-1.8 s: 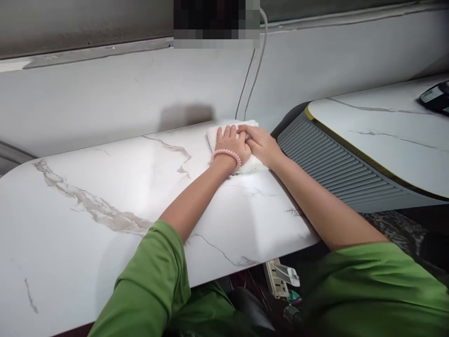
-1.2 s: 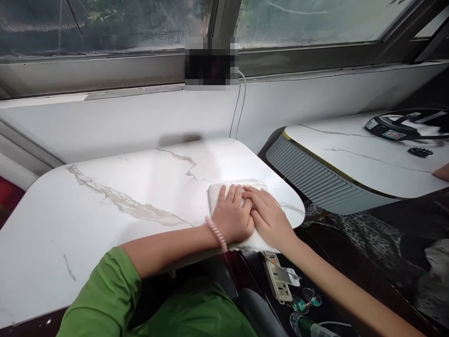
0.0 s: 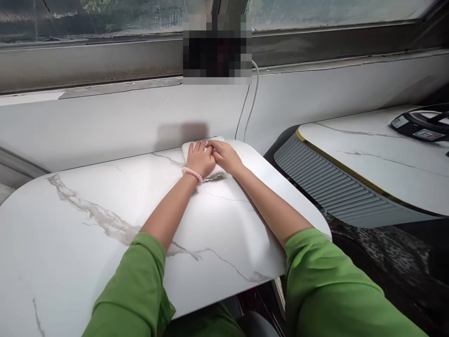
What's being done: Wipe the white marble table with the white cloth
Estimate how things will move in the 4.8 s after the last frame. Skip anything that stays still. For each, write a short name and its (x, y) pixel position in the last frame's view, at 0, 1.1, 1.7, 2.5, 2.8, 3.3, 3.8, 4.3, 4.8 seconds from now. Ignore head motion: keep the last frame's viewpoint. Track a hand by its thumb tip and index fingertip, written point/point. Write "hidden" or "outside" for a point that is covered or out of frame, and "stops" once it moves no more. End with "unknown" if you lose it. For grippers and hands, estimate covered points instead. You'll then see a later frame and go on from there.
folded white cloth: (206, 159) (200, 224) (173, 163) (189, 260) (174, 243) (142, 173) (144, 182) (144, 277) (119, 210)
left hand: (210, 153)/(211, 146) (205, 217)/(208, 197) (174, 154)/(179, 149) (192, 252)/(193, 225) (176, 235)/(178, 215) (138, 163)/(145, 161) (142, 177)/(148, 168) (144, 267)/(152, 243) (113, 200)/(122, 188)
right hand: (215, 153)/(204, 149) (208, 213)/(193, 200) (178, 153)/(171, 151) (191, 249)/(177, 230) (177, 233)/(163, 219) (143, 165)/(136, 160) (146, 177)/(138, 170) (148, 271)/(137, 253) (118, 199)/(111, 193)

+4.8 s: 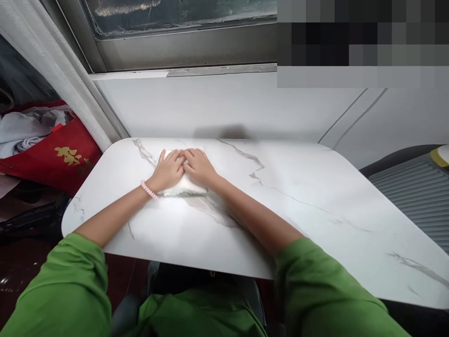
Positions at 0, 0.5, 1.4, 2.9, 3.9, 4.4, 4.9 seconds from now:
folded white cloth: (183, 174) (185, 149) (171, 222) (140, 186) (115, 175) (130, 153) (133, 170)
left hand: (182, 164)/(190, 156) (183, 137)/(190, 135) (170, 215)/(180, 200) (136, 179)/(146, 168) (114, 166)/(123, 158) (129, 145)/(137, 140) (129, 164)/(136, 155)
right hand: (185, 164)/(179, 158) (188, 138)/(182, 136) (175, 215)/(166, 201) (137, 179)/(136, 168) (114, 166)/(112, 159) (130, 144)/(127, 141) (131, 163)/(127, 156)

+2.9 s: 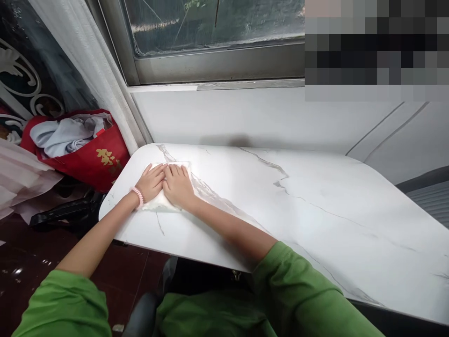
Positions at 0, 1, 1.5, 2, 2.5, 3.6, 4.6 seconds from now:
folded white cloth: (167, 186) (142, 175) (155, 155) (159, 171) (181, 225) (200, 156) (248, 212)
left hand: (163, 179)/(172, 170) (142, 167)/(149, 160) (155, 148)/(161, 144) (156, 165)/(162, 157) (179, 219)/(186, 199) (200, 148)/(204, 145) (250, 204)/(253, 190)
right hand: (165, 180)/(164, 169) (143, 166)/(141, 160) (157, 147)/(153, 144) (158, 165)/(154, 158) (182, 220)/(173, 202) (204, 149)/(198, 144) (256, 202)/(241, 190)

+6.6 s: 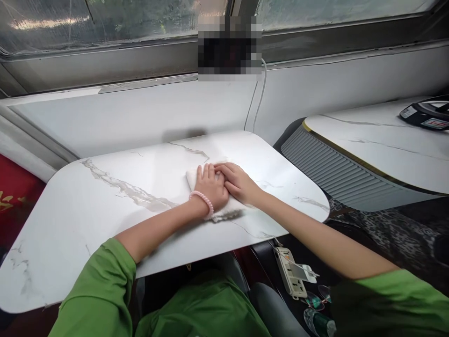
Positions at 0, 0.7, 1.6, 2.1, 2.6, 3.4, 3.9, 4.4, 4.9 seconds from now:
folded white cloth: (215, 193) (199, 148) (295, 196) (247, 151) (236, 138) (256, 213) (215, 170) (200, 148) (202, 167)
left hand: (224, 185)/(219, 171) (202, 142)/(201, 135) (310, 192)/(298, 174) (254, 146)/(250, 136) (241, 131)/(239, 127) (265, 212)/(260, 191) (218, 163)/(219, 153) (202, 139)/(202, 133) (204, 160)/(204, 150)
right hand: (223, 181)/(211, 174) (205, 141)/(196, 139) (307, 186)/(289, 178) (254, 143)/(243, 138) (242, 130)/(232, 126) (264, 207)/(247, 191) (220, 159)/(211, 153) (204, 137)/(196, 135) (207, 157)/(199, 151)

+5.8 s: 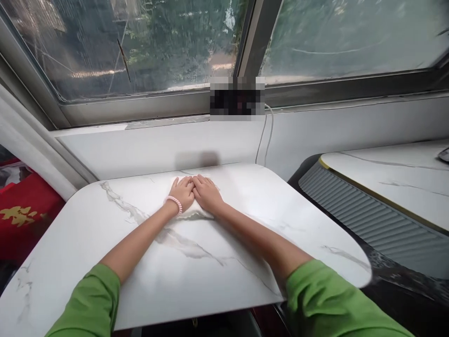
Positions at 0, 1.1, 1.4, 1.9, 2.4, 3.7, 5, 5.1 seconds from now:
folded white cloth: (194, 198) (196, 247) (190, 268) (163, 192) (163, 192) (130, 216) (48, 312) (49, 308)
left hand: (191, 190)/(196, 181) (197, 238)/(196, 219) (190, 264)/(194, 237) (161, 185)/(166, 179) (161, 185)/(166, 180) (127, 206)/(136, 198) (40, 307)/(66, 269) (41, 302)/(67, 266)
right hand: (195, 186)/(189, 183) (199, 232)/(187, 221) (191, 255)/(177, 239) (164, 183)/(159, 181) (165, 184)/(160, 183) (127, 204)/(127, 202) (31, 309)/(44, 275) (33, 303)/(44, 271)

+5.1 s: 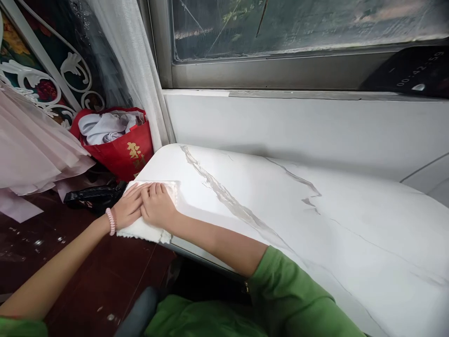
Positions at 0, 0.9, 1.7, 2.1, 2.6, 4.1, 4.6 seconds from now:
folded white cloth: (147, 213) (187, 157) (227, 223) (242, 165) (244, 162) (300, 169) (308, 185)
left hand: (145, 206)/(158, 192) (189, 150)/(194, 147) (230, 215)/(238, 197) (242, 158)/(248, 153) (246, 154)/(251, 150) (306, 161)/(309, 155) (316, 180)/(316, 170)
right hand: (141, 204)/(145, 189) (190, 148)/(187, 145) (232, 210)/(222, 196) (247, 155)/(240, 153) (253, 152)/(245, 151) (311, 159)/(300, 157) (323, 178)/(308, 170)

